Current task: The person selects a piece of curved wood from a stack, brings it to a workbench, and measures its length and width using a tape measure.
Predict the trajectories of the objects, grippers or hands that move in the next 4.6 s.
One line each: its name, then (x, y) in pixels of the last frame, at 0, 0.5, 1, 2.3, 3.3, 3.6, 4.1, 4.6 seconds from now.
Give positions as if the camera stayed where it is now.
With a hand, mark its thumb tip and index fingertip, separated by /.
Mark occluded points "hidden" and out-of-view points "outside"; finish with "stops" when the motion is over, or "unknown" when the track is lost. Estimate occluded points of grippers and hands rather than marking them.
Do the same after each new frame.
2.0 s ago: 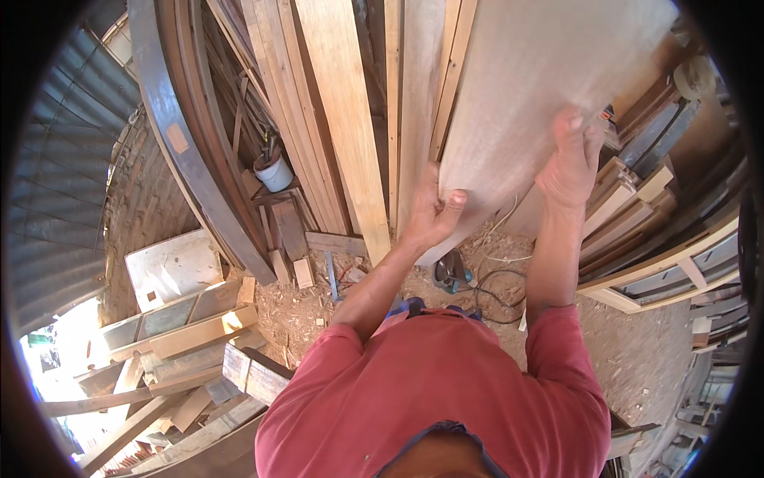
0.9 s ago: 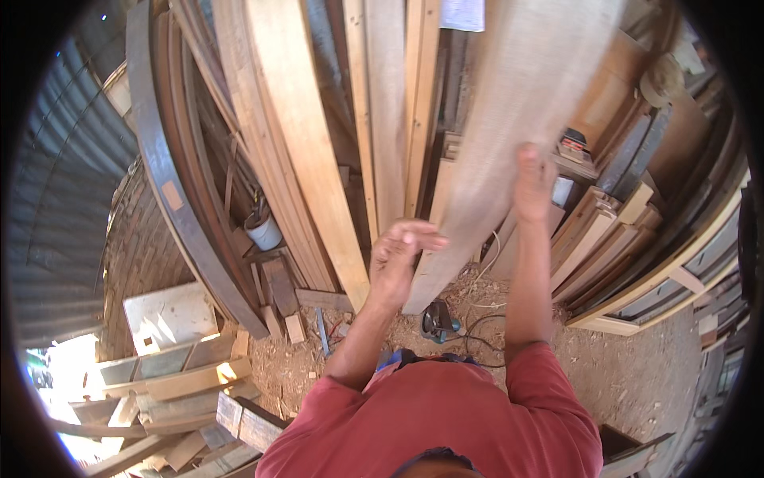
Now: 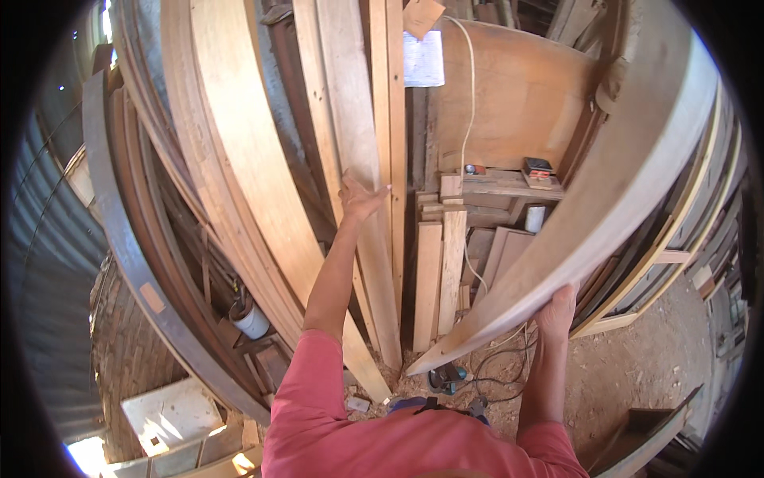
wide greyish-white plank: (621, 191) (665, 256) (641, 248) (642, 251) (645, 196) (650, 192) (629, 200) (588, 200)
pinkish plank with knots: (357, 143) (357, 132) (374, 143) (311, 129) (377, 108) (386, 135) (390, 133) (387, 157)
left hand: (386, 190)/(343, 172) (383, 180)/(337, 163) (387, 219)/(332, 195) (302, 230)/(309, 227) (364, 178)/(355, 181) (378, 212)/(359, 202) (399, 172)/(350, 153) (381, 200)/(353, 161)
right hand: (568, 285)/(560, 254) (577, 310)/(566, 296) (587, 310)/(576, 272) (588, 297)/(573, 283) (582, 297)/(573, 259) (586, 286)/(576, 255) (584, 280)/(568, 246) (572, 262)/(555, 230)

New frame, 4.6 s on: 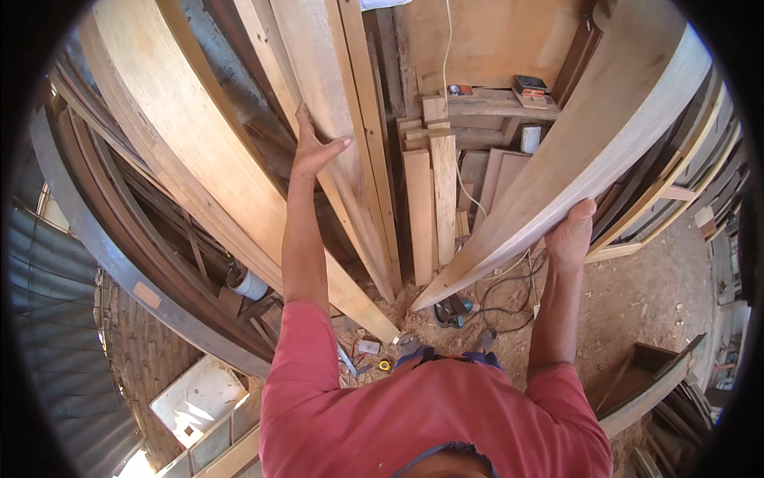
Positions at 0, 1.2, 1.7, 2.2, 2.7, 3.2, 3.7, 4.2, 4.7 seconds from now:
wide greyish-white plank: (603, 131) (603, 200) (612, 204) (634, 99) (664, 103) (656, 83) (668, 90) (553, 48) (387, 67)
pinkish plank with knots: (325, 96) (274, 179) (303, 176) (305, 69) (305, 65) (326, 55) (346, 68) (302, 88) (302, 88)
left hand: (349, 139)/(311, 101) (278, 206)/(272, 204) (280, 187)/(285, 191) (304, 119)/(300, 110) (303, 111)/(306, 104) (332, 112)/(321, 110) (364, 175)/(349, 165) (283, 192)/(249, 186) (255, 197)/(248, 203)
right hand: (587, 208)/(561, 162) (604, 260)/(587, 198) (603, 256)/(582, 203) (583, 230)/(572, 181) (593, 231)/(578, 185) (583, 226)/(567, 176) (594, 225)/(578, 176) (524, 180)/(515, 183) (405, 138)/(408, 134)

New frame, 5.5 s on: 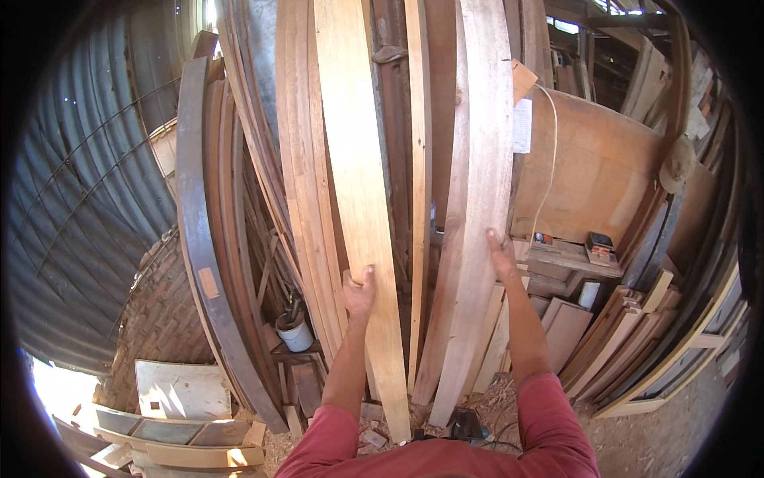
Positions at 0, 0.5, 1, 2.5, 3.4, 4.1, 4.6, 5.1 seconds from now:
wide greyish-white plank: (487, 179) (496, 207) stops
long pale yellow plank: (361, 191) (358, 191) (406, 234) (434, 268) (407, 178) (422, 218) (431, 279) (448, 270)
left hand: (370, 268)/(360, 273) (366, 267)/(360, 270) (384, 343)/(388, 347) (421, 351)/(422, 330) (415, 334)/(404, 325) (420, 334)/(410, 324) (420, 357)/(407, 344) (398, 362)/(408, 353)
right hand: (488, 233)/(496, 231) (471, 267)/(490, 252) (413, 302)/(413, 283) (443, 322)/(471, 293) (415, 289)/(418, 271) (422, 285)/(425, 271) (426, 287)/(431, 270) (435, 343)/(435, 319)

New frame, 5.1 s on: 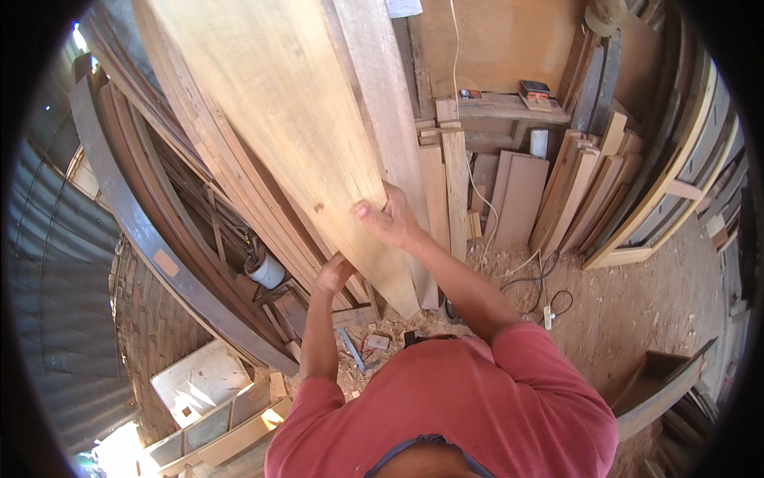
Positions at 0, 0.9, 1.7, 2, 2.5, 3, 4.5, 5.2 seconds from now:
long pale yellow plank: (304, 119) (360, 119) (648, 276) (661, 312) (616, 372) (575, 395) (541, 402) (584, 404)
left hand: (347, 252)/(357, 239) (343, 231)/(366, 217) (443, 320)/(447, 301) (469, 333)/(477, 319) (472, 369)/(474, 353) (416, 371)/(414, 349) (424, 354)/(417, 338) (469, 371)/(455, 378)
right hand: (352, 211)/(354, 190) (381, 252)/(386, 210) (530, 321)/(528, 308) (597, 343)/(588, 334) (595, 377)/(583, 372) (575, 402)/(561, 396) (548, 404)/(538, 403) (581, 402)/(576, 404)

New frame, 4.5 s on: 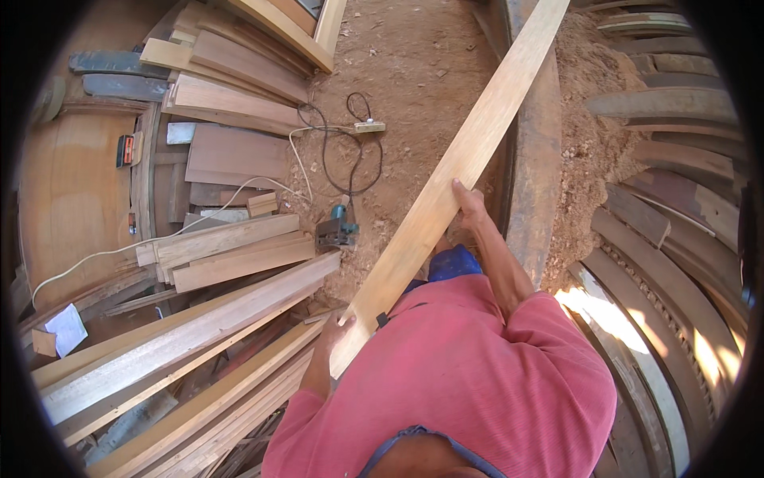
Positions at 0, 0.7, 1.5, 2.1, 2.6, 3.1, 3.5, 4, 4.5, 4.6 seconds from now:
long pale yellow plank: (451, 185) (474, 129) (475, 121) (484, 118) (484, 101) (493, 90) (495, 95) (500, 87) (535, 99) (577, 135)
left hand: (355, 318)/(344, 314) (380, 280)/(391, 285) (392, 293)/(391, 281) (408, 298)/(398, 265) (434, 250)/(421, 220) (436, 271)/(425, 230) (452, 272)/(435, 238) (477, 251)/(453, 219) (480, 264)/(475, 213) (498, 299)/(508, 203)
right hand: (454, 181)/(453, 187) (467, 137)/(470, 138) (449, 189)/(429, 191) (431, 201)/(439, 201) (454, 140)/(461, 147) (449, 184)/(464, 178) (463, 191)/(473, 183) (480, 156)/(491, 153) (526, 206)/(508, 176) (567, 235)/(555, 167)

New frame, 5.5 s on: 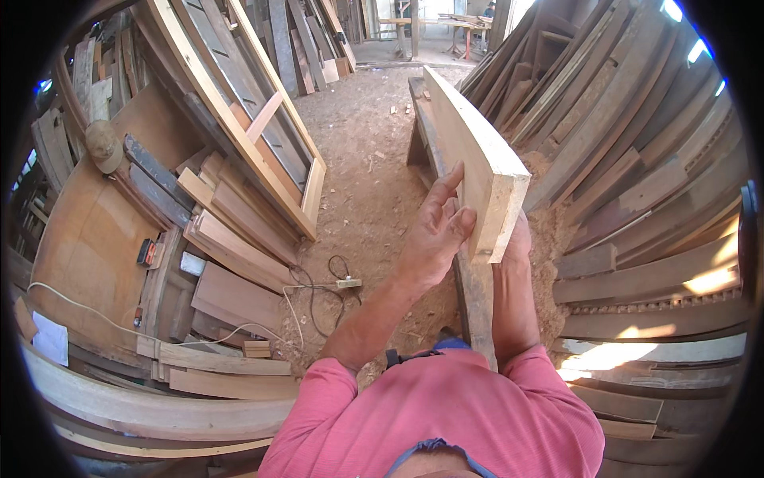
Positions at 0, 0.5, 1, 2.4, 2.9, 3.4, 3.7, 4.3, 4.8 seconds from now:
long pale yellow plank: (472, 149) (432, 189) (422, 211) (437, 226) (442, 208) (428, 198) (410, 208) (433, 240) (443, 208)
left hand: (467, 211)/(458, 168) (411, 272)/(435, 276) (412, 334)/(407, 329) (446, 365)/(433, 350) (438, 337)/(432, 326) (408, 303)/(425, 303) (390, 336)/(397, 329) (435, 383)/(422, 367) (442, 337)/(437, 329)
right hand: (510, 182)/(476, 167) (441, 247)/(435, 229) (417, 312)/(410, 322) (429, 320)/(441, 307) (435, 299)/(436, 301) (415, 263)/(425, 258) (391, 303)/(400, 291) (420, 343)/(427, 326) (437, 292)/(440, 287)

